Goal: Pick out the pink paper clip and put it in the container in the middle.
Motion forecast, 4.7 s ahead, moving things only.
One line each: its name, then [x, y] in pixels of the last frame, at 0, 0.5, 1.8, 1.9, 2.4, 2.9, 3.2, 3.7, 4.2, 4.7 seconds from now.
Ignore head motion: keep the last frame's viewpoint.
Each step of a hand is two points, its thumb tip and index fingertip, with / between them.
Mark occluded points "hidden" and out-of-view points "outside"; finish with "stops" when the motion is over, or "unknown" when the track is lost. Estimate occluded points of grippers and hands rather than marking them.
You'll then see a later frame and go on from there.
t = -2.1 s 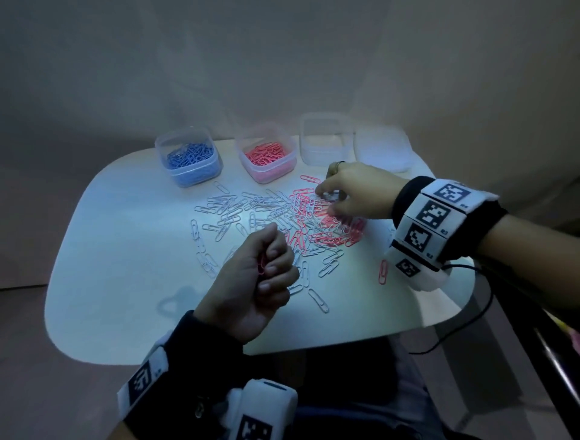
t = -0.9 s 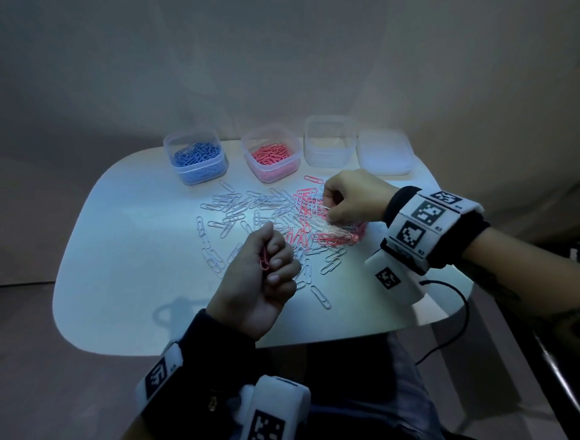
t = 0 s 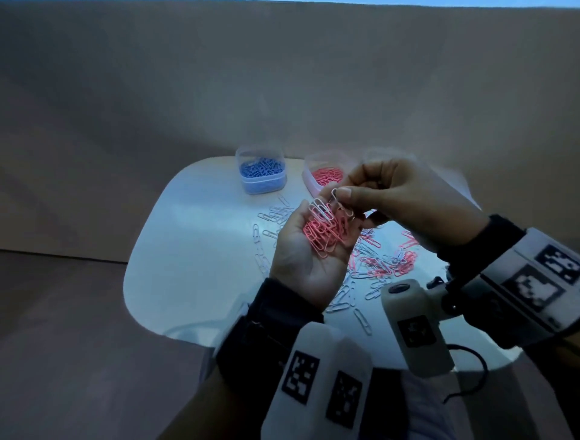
bunch of pink paper clips: [324, 231] [323, 239] [321, 260] [322, 256] [300, 264] [301, 262] [298, 225] [296, 229] [332, 166] hidden
left hand: [314, 196]/[342, 185] [306, 206]/[340, 192] [310, 217]/[345, 220] [308, 218]/[343, 220] [289, 230]/[323, 226] [294, 227]/[321, 226] [281, 199]/[320, 186] [291, 194]/[299, 200] [352, 145]/[353, 153] [342, 210]/[345, 202]
right hand: [334, 195]/[331, 199] [346, 185]/[353, 194] [311, 228]/[317, 235] [314, 227]/[320, 233] [329, 197]/[334, 199] [338, 171]/[340, 171] [340, 168]/[340, 174] [310, 218]/[322, 216] [352, 185]/[345, 190] [387, 229]/[380, 217]

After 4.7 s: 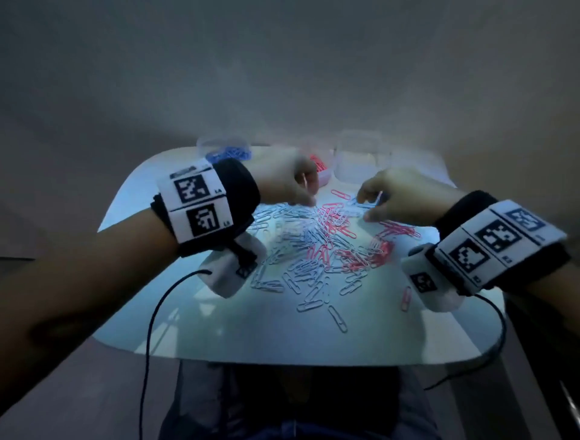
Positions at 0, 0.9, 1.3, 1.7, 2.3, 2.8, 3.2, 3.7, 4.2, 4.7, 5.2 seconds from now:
bunch of pink paper clips: hidden hidden hidden hidden hidden [324, 231] [324, 230] [324, 200] [242, 235] [246, 243] [251, 247]
left hand: [313, 201]/[316, 192] [304, 231]/[315, 212] [303, 221]/[309, 210] [320, 207]/[320, 210] [309, 232]/[311, 206] [307, 241]/[310, 231] [307, 225]/[301, 220] [265, 180]/[308, 190] [233, 202]/[253, 197] [224, 210]/[248, 203] [229, 216]/[255, 209]
right hand: [362, 218]/[355, 206] [343, 204]/[332, 196] [360, 210]/[358, 195] [330, 233]/[349, 211] [317, 249]/[327, 220] [329, 238]/[330, 228] [327, 235]/[331, 231] [321, 213]/[320, 213] [314, 216]/[316, 196] [324, 251]/[313, 234] [332, 247]/[324, 245]

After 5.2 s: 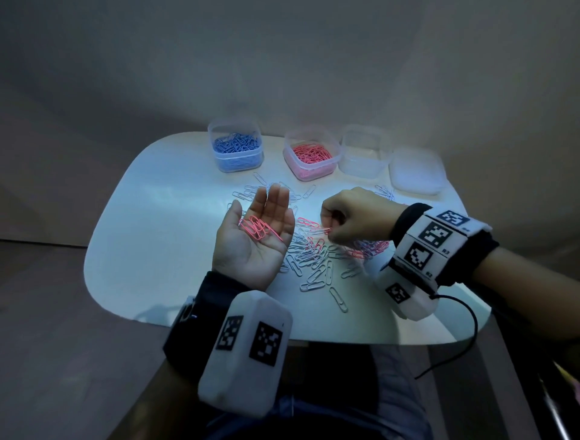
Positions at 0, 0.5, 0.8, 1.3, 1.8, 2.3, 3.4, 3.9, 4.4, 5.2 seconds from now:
bunch of pink paper clips: [258, 228] [295, 223] [290, 219] [284, 226] [230, 245] [222, 242] [238, 243] [248, 248] [254, 247] [258, 227]
left hand: [239, 198]/[265, 190] [279, 193]/[312, 178] [274, 184]/[304, 169] [261, 190]/[293, 182] [222, 215]/[226, 218] [207, 208]/[227, 199] [231, 211]/[237, 209] [236, 215]/[253, 207] [240, 214]/[264, 205] [270, 194]/[264, 213]
right hand: [334, 233]/[327, 231] [287, 208]/[289, 206] [286, 192]/[281, 192] [280, 166]/[295, 168] [286, 198]/[292, 201] [286, 186]/[277, 185] [308, 230]/[312, 223] [325, 224]/[327, 226] [314, 223]/[313, 217] [309, 186]/[311, 190]

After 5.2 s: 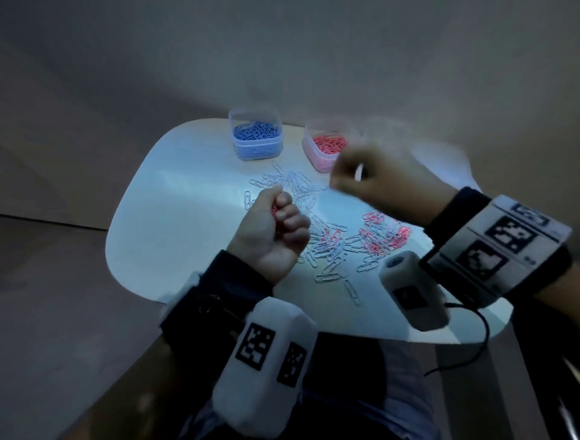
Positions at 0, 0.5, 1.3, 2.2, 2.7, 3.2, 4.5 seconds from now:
bunch of pink paper clips: [275, 216] hidden hidden [321, 206] [327, 216] [343, 226] [337, 214]
left hand: [289, 183]/[283, 201] [308, 228]/[303, 218] [339, 237]/[323, 223] [351, 196]/[342, 186] [351, 216]/[345, 201] [359, 220]/[356, 209] [319, 186]/[350, 172]
right hand: [329, 176]/[331, 180] [341, 223]/[331, 218] [398, 165]/[389, 157] [415, 215]/[414, 205] [415, 221]/[420, 214] [414, 219]/[418, 214] [370, 173]/[380, 169]

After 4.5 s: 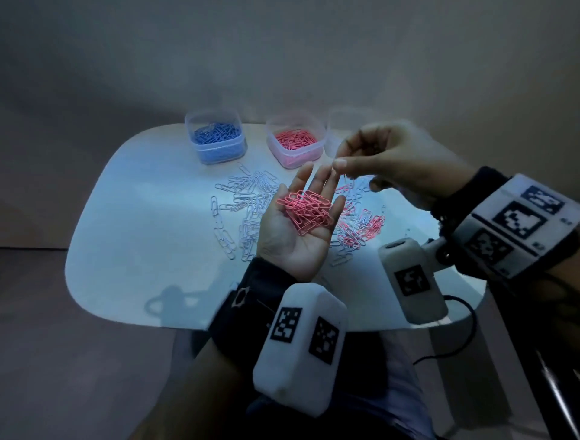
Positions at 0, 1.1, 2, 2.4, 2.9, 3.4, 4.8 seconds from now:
bunch of pink paper clips: [305, 210] [277, 212] [285, 196] [289, 189] [258, 189] [294, 217] hidden
left hand: [284, 183]/[313, 166] [284, 173]/[280, 193] [309, 155]/[291, 201] [327, 165]/[338, 177] [289, 168]/[291, 183] [292, 173]/[314, 187] [355, 318]/[371, 308]
right hand: [331, 166]/[339, 161] [346, 189]/[353, 187] [358, 177]/[346, 182] [346, 175]/[344, 180] [367, 170]/[371, 172] [295, 191]/[305, 191] [393, 270]/[373, 258]

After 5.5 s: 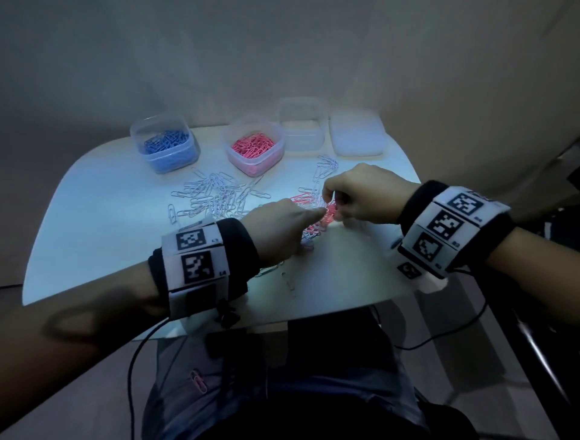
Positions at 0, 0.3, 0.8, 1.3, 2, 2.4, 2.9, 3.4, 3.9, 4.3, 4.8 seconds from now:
bunch of pink paper clips: [330, 213] [330, 210] [328, 211] [328, 214] [277, 203] [276, 209] [245, 227] [246, 205] hidden hidden hidden
left hand: [309, 238]/[326, 209] [295, 225]/[314, 207] [295, 219]/[303, 191] [309, 214]/[308, 204] [257, 174]/[304, 160] [259, 180]/[295, 161] [231, 196]/[248, 188] [258, 173]/[265, 182] [298, 198]/[296, 190] [293, 193]/[282, 199] [290, 178]/[278, 177]
right hand: [335, 209]/[323, 199] [338, 211]/[332, 200] [335, 211]/[328, 202] [339, 205]/[342, 205] [279, 212]/[290, 203] [268, 198]/[277, 206] [253, 160]/[263, 159] [330, 209]/[328, 204] [332, 209]/[334, 212] [344, 166]/[350, 172] [300, 165]/[300, 177]

